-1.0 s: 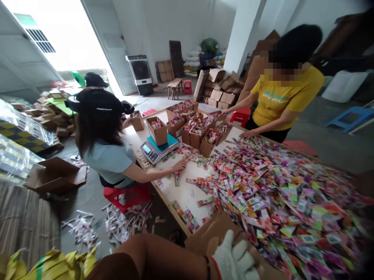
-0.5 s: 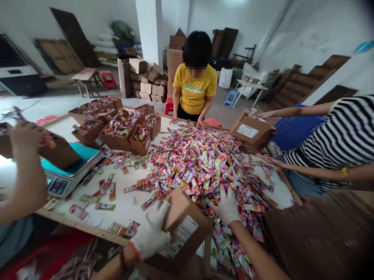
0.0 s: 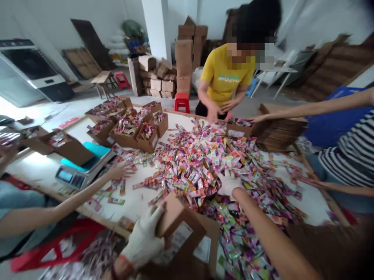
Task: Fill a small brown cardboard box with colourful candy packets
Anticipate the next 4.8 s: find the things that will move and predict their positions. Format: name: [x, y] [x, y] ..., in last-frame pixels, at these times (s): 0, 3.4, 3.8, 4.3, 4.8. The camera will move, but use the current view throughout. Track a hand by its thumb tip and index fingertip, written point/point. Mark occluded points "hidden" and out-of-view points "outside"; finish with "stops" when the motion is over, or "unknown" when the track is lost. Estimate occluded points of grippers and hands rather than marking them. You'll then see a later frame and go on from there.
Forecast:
small brown cardboard box: [175, 232] [140, 192] [148, 189] [148, 187] [145, 189]
left hand: [168, 243]/[169, 207] [128, 184]/[130, 181] [144, 177]/[144, 168] [140, 173]/[142, 169] [139, 175]/[141, 172]
right hand: [219, 189]/[217, 174] [142, 195]/[136, 192] [181, 193]/[180, 177] [177, 179]/[181, 167] [143, 190]/[142, 179]

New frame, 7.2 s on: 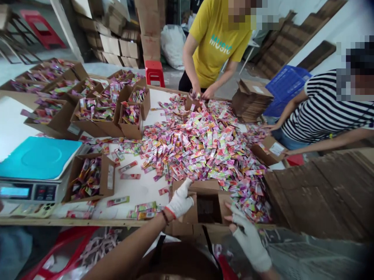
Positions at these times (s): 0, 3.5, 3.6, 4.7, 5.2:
small brown cardboard box: [202, 206] [150, 178] [151, 177] [157, 170] [156, 171]
left hand: [191, 195]/[192, 180] [125, 175]/[126, 173] [133, 171]/[131, 165] [138, 158]/[140, 156] [134, 157]/[141, 156]

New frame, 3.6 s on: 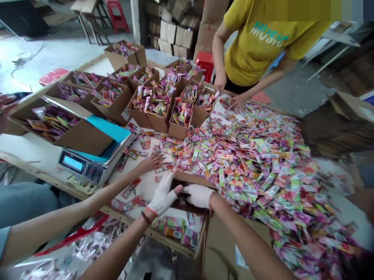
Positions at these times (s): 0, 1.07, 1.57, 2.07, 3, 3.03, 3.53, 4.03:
small brown cardboard box: [190, 194] [196, 186] [195, 187] [192, 194] [193, 189] [193, 189] [194, 185] [161, 189]
handful of colourful candy packets: hidden hidden hidden [229, 178] [184, 192] [183, 192] [200, 188] [165, 188]
left hand: [173, 182]/[171, 172] [181, 168]/[183, 164] [179, 166]/[183, 164] [162, 187]/[161, 178] [176, 183]/[177, 174] [176, 183]/[178, 172] [205, 202]/[197, 189] [161, 215]/[163, 206]
right hand: [190, 198]/[186, 193] [223, 178]/[217, 167] unknown

